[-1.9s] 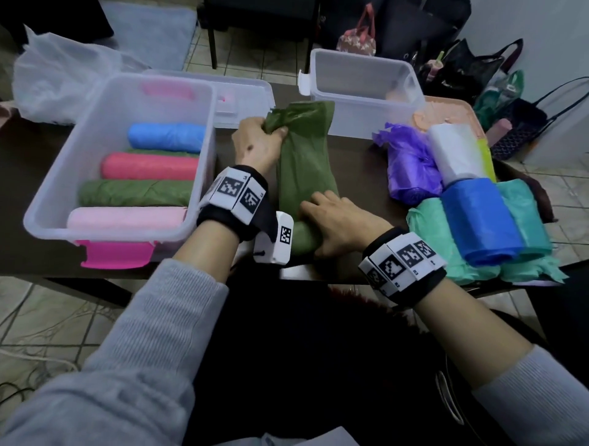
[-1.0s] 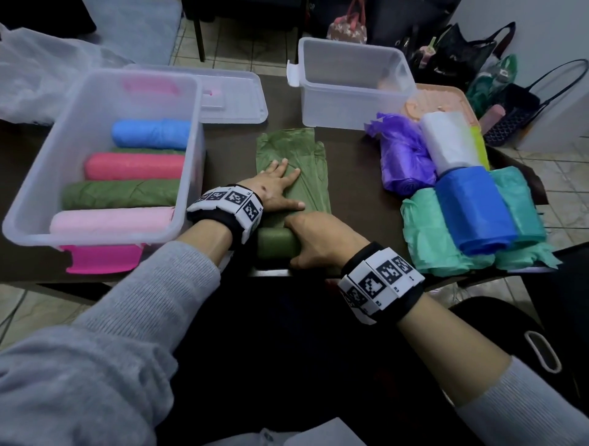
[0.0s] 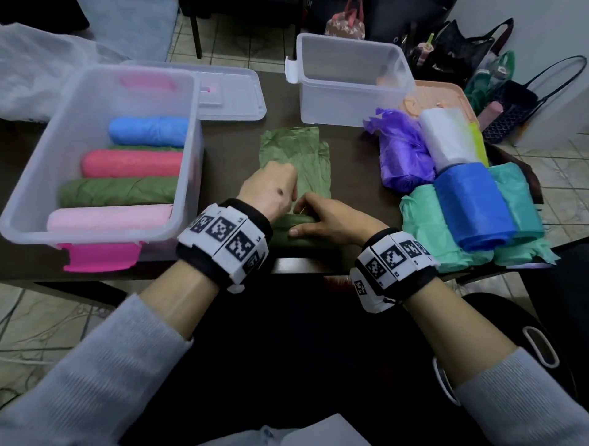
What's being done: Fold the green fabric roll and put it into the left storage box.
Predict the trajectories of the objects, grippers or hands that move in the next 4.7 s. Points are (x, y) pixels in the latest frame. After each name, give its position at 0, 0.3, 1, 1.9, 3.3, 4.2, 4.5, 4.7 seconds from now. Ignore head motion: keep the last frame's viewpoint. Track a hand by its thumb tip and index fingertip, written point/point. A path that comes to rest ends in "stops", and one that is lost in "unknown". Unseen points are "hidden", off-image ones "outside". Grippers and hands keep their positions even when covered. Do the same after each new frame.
dark green fabric roll: (296, 198) (296, 197) (299, 189) (295, 184) (294, 187) (291, 196) (293, 195) (271, 160)
left hand: (281, 194)/(293, 197) (286, 249)/(289, 209) (291, 224)/(294, 191) (288, 221)/(292, 188) (277, 213)/(279, 175) (277, 205)/(286, 181) (285, 191)/(284, 162) (250, 125)/(237, 97)
right hand: (287, 232)/(295, 213) (292, 221)/(301, 208) (295, 214)/(301, 210) (285, 212)/(297, 187) (292, 208)/(289, 180) (279, 216)/(287, 187) (280, 208)/(285, 190) (258, 150)/(263, 156)

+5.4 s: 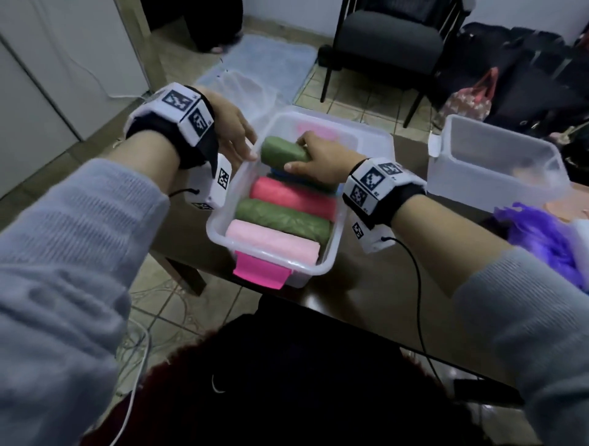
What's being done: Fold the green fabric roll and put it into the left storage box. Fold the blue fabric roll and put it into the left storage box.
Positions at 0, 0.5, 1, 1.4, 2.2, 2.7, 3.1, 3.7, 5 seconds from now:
dark green fabric roll: (291, 157) (280, 169) (289, 173) stops
blue fabric roll: outside outside outside outside outside outside (455, 252) (443, 259) (407, 245)
left hand: (249, 161)/(257, 155) (251, 164)/(259, 155) (268, 163)/(254, 146) (441, 215)/(425, 193) (437, 299)/(427, 260) (436, 297)/(425, 258) (430, 297)/(422, 260) (407, 273)/(409, 244) (395, 218)/(387, 196)
right hand: (286, 165)/(301, 150) (281, 165)/(286, 144) (292, 159)/(292, 136) (447, 195)/(442, 178) outside (579, 310)/outside (450, 271)/(472, 242) (444, 276)/(456, 247) (434, 282)/(421, 244)

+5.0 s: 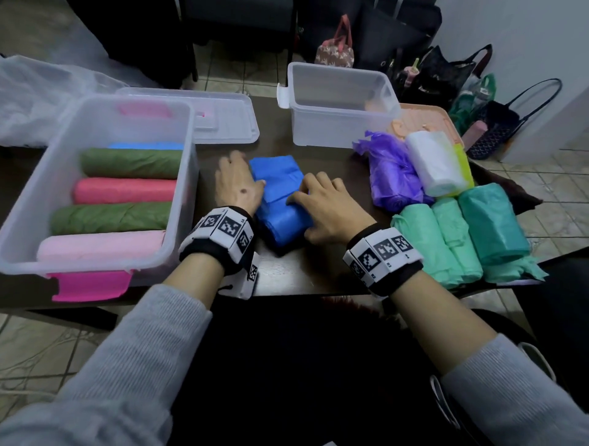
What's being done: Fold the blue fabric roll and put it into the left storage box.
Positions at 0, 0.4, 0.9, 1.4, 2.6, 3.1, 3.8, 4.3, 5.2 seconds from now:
blue fabric roll: (280, 200) (285, 210) (280, 220) (289, 216) (292, 215) (296, 221) (300, 223) (293, 223) (98, 89)
left hand: (260, 178)/(247, 159) (289, 202)/(284, 180) (279, 202)/(276, 183) (286, 242)/(288, 218) (280, 240)/(285, 212) (289, 239)/(294, 211) (281, 230)/(293, 204) (282, 225)/(294, 202) (34, 191)/(51, 223)
right hand: (308, 227)/(289, 196) (300, 244)/(288, 220) (286, 257)/(280, 221) (288, 256)/(289, 211) (300, 238)/(300, 204) (298, 234)/(296, 217) (291, 248)/(307, 219) (283, 242)/(305, 221) (89, 114)/(132, 103)

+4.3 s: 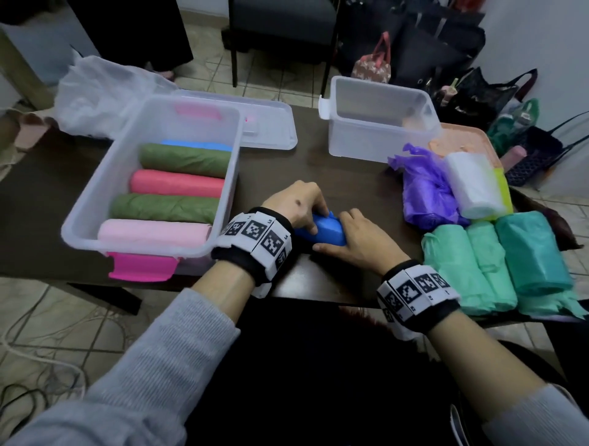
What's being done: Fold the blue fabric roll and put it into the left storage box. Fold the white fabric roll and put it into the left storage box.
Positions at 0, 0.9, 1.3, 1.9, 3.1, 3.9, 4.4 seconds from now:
blue fabric roll: (324, 230) (170, 91) (172, 106) (157, 113) (186, 130) stops
white fabric roll: (473, 184) (473, 184) (473, 184) (473, 184) (473, 184) (473, 184) (465, 170)
left hand: (315, 231)/(328, 210) (103, 177)/(113, 207) (81, 186)/(95, 210) (68, 193)/(85, 219) (95, 174)/(107, 193) (335, 216)/(328, 195) (337, 239)/(323, 212)
right hand: (313, 247)/(336, 229) (158, 113)/(194, 105) (168, 133)/(190, 99) (156, 122)/(158, 84) (235, 146)/(227, 143) (376, 170)/(381, 161) (452, 194)/(485, 185)

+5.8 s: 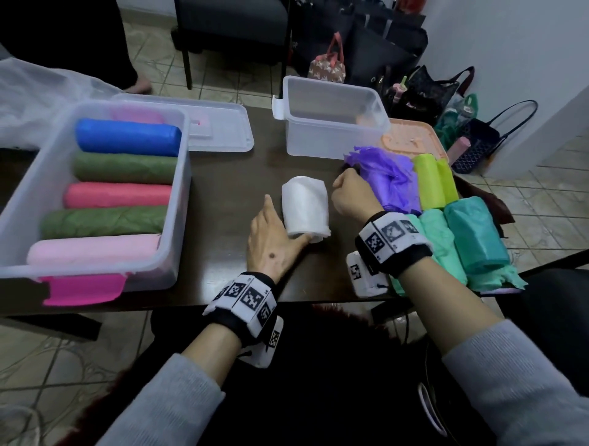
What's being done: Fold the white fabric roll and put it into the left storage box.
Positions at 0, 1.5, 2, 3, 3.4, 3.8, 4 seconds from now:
white fabric roll: (306, 208) (279, 220) (278, 224) (284, 215) (289, 225) (287, 222) (288, 219)
left hand: (313, 234)/(267, 196) (281, 208)/(286, 190) (283, 212)/(285, 190) (287, 214)/(282, 214) (290, 226)/(291, 221) (286, 210)/(283, 208) (289, 228)/(285, 213)
right hand: (339, 191)/(334, 192) (287, 256)/(271, 220) (280, 267)/(278, 234) (284, 243)/(286, 219) (295, 239)/(293, 218) (293, 251)/(292, 217) (288, 246)/(290, 215)

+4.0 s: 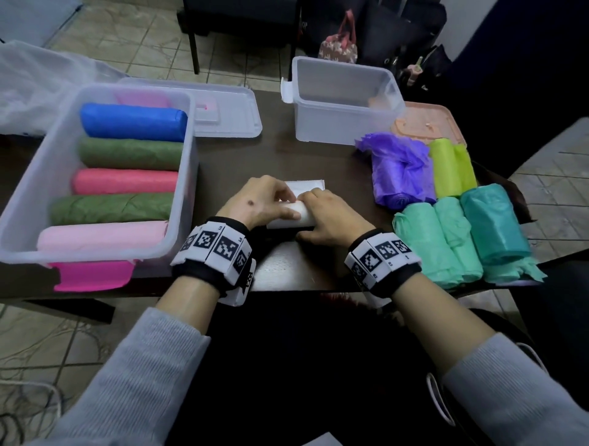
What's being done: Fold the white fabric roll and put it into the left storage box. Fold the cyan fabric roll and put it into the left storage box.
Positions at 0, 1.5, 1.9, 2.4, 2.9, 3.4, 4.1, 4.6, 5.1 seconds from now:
white fabric roll: (296, 207) (251, 119) (98, 170) (99, 204) stops
dark cyan fabric roll: (494, 223) (494, 223) (494, 223) (494, 223) (494, 223) (494, 223) (486, 204) (450, 171) (325, 199)
left hand: (297, 216)/(293, 201) (231, 119)/(197, 66) outside/(15, 190) (31, 180)/(37, 192) (26, 171)/outside (299, 187)/(288, 163) (314, 228)/(299, 201) (314, 227)/(299, 200) (313, 227)/(289, 198)
right hand: (296, 234)/(298, 203) (237, 140)/(253, 126) (81, 184)/(97, 150) (78, 210)/(95, 183) (70, 194)/(77, 168) (392, 158)/(405, 138) (467, 217)/(513, 205) (429, 164)/(460, 144) (317, 216)/(327, 179)

